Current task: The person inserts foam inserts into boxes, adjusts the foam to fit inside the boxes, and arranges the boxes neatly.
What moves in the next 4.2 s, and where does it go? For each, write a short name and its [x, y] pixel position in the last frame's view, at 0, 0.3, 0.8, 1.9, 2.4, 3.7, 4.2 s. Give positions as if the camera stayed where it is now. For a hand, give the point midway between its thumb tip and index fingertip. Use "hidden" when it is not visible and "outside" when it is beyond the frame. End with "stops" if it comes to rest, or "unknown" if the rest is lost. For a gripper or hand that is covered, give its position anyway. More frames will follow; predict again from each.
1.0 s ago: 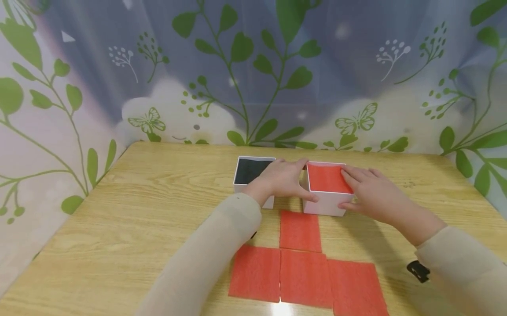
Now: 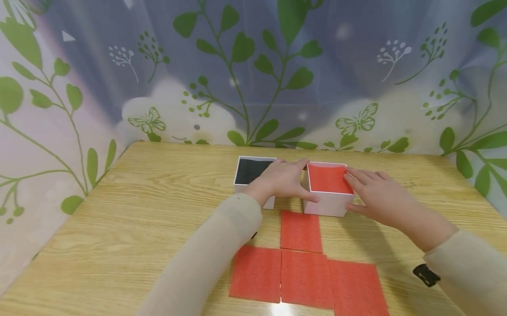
right hand: [340, 191] [339, 191] [339, 197] [305, 187] [305, 189] [310, 198] [335, 188]

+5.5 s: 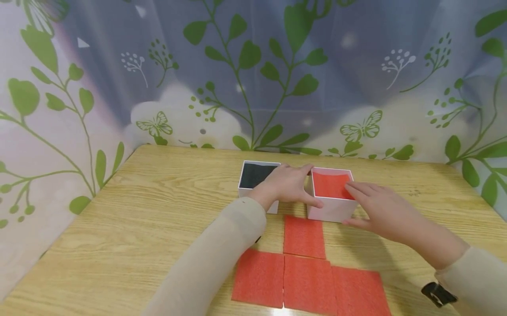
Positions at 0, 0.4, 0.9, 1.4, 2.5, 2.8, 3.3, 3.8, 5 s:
red foam sheet: [360, 293] [360, 293] [360, 293] [360, 293] [360, 293] [360, 293] [358, 290] [359, 287] [355, 270]
right hand: [340, 202] [341, 207] [342, 211] [349, 221] [348, 242] [347, 259] [346, 282] [345, 284] [340, 263]

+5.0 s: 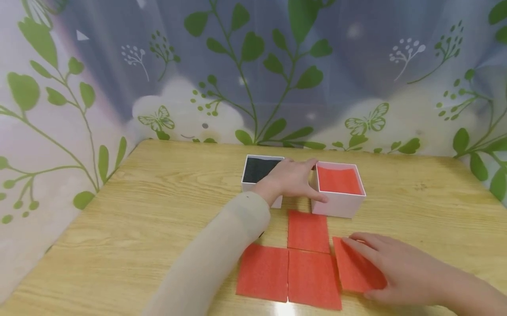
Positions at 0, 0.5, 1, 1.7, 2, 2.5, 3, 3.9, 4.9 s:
red foam sheet: [360, 266] [361, 260] [360, 247] [357, 229] [356, 223] [352, 212] [345, 203] [341, 191] [339, 186]
right hand: [344, 259] [344, 255] [344, 242] [339, 226] [340, 220] [339, 210] [333, 205] [333, 203] [332, 196]

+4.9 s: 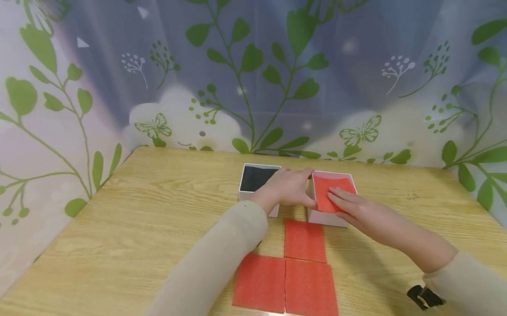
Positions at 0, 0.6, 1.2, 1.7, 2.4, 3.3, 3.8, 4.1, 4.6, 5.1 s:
right hand: [328, 204] [326, 205] [321, 209] [323, 206] [323, 202] [323, 198] [322, 201] [324, 214] [326, 218] [326, 218]

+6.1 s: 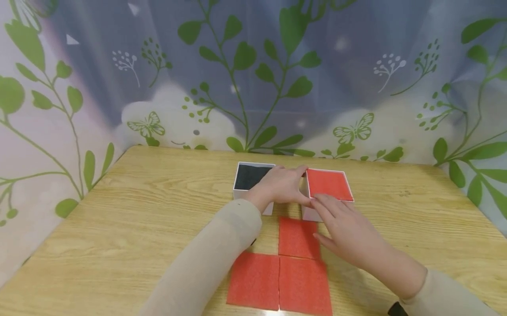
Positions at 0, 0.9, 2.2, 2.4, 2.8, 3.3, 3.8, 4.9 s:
right hand: [310, 215] [331, 210] [305, 193] [305, 192] [309, 192] [318, 194] [327, 196] [321, 208]

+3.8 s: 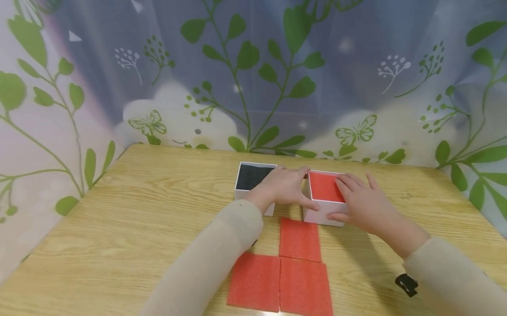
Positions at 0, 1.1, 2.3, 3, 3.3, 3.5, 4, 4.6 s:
right hand: [329, 197] [323, 209] [323, 207] [319, 208] [337, 205] [339, 205] [337, 205] [330, 204]

